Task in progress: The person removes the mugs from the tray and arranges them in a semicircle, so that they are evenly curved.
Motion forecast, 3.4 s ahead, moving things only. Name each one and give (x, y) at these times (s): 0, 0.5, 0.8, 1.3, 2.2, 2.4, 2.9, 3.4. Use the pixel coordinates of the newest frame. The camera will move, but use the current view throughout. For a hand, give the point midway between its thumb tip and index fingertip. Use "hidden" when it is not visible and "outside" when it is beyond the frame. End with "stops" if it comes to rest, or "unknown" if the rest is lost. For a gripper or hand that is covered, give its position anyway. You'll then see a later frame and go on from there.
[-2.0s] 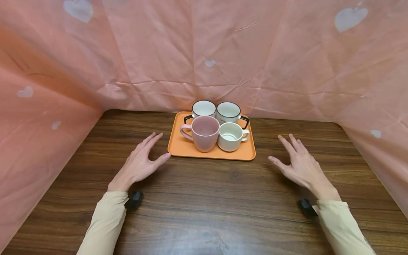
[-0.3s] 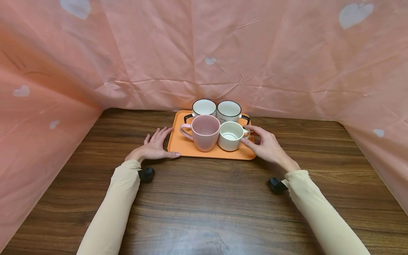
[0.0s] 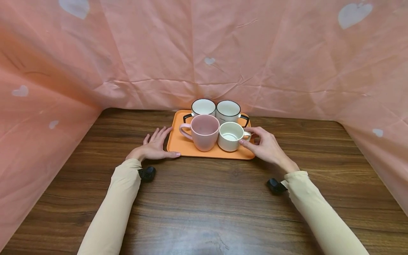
right hand: (245, 136) (244, 138) (244, 138) (245, 138) (247, 139) (248, 140) (250, 139) (252, 141)

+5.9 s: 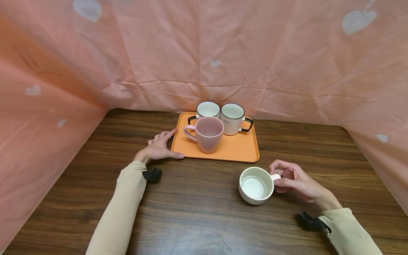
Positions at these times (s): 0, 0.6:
cream ribbed mug: (256, 186) (259, 193)
right hand: (276, 180) (281, 187)

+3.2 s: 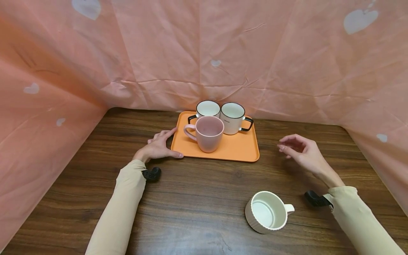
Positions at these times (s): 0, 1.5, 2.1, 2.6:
right hand: (284, 146) (260, 120) (249, 119) (246, 120)

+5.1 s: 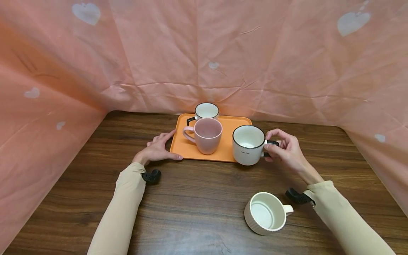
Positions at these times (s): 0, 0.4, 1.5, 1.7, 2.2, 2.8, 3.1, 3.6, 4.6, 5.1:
white mug with black rim and handle: (248, 145) (246, 156) (246, 178) stops
right hand: (268, 144) (267, 154) (267, 173) (267, 174) (267, 171) (265, 170) (266, 169) (272, 151) (259, 136) (257, 138)

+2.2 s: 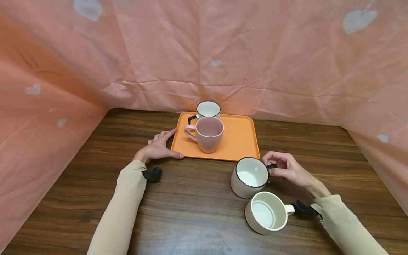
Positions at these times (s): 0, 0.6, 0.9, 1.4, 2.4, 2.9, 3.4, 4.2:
left hand: (184, 141) (184, 141) (183, 141) (184, 141) (183, 141) (184, 138) (190, 128) (200, 131)
right hand: (269, 170) (267, 169) (268, 169) (274, 150) (260, 135) stops

